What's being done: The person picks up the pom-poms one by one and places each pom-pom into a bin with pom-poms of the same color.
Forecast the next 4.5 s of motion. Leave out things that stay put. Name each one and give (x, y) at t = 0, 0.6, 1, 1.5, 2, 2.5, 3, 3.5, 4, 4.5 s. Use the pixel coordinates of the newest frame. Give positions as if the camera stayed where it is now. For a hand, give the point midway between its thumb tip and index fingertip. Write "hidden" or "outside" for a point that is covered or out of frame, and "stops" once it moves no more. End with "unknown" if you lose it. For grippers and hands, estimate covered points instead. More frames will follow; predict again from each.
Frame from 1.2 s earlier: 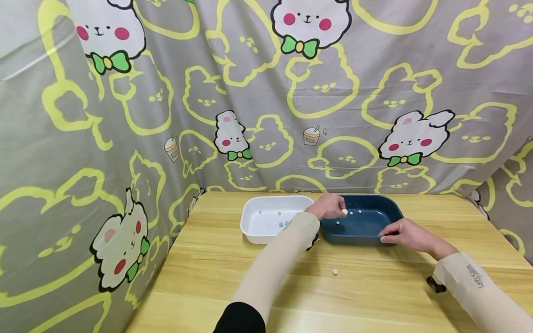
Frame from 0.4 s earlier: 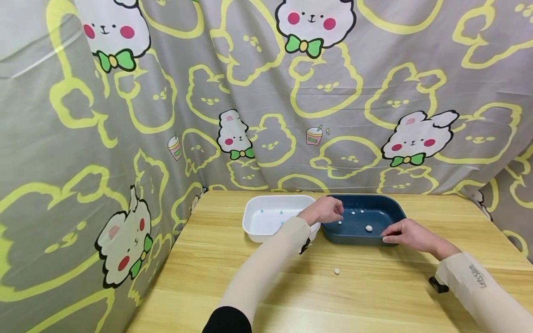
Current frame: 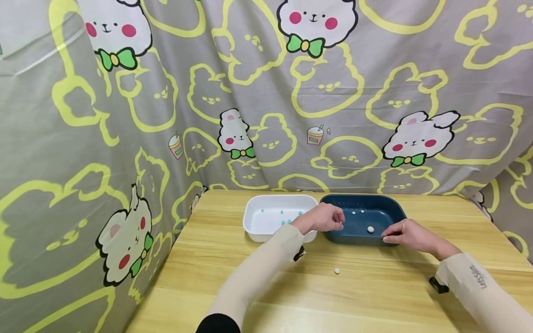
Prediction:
small white pom-pom: (337, 270) (337, 270) (337, 270) (337, 270) (337, 270) (337, 270) (337, 270) (337, 270) (339, 261) (338, 250)
left hand: (345, 228) (340, 247) (339, 260) (336, 270) (337, 273) (338, 275) (339, 276) (338, 276) (340, 267) (340, 254)

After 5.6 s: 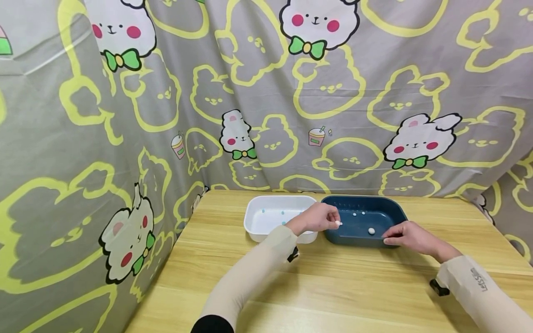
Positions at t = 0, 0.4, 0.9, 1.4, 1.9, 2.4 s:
small white pom-pom: (338, 223) (336, 216) (336, 211) (339, 208) stops
left hand: (340, 227) (338, 220) (338, 214) (341, 211) stops

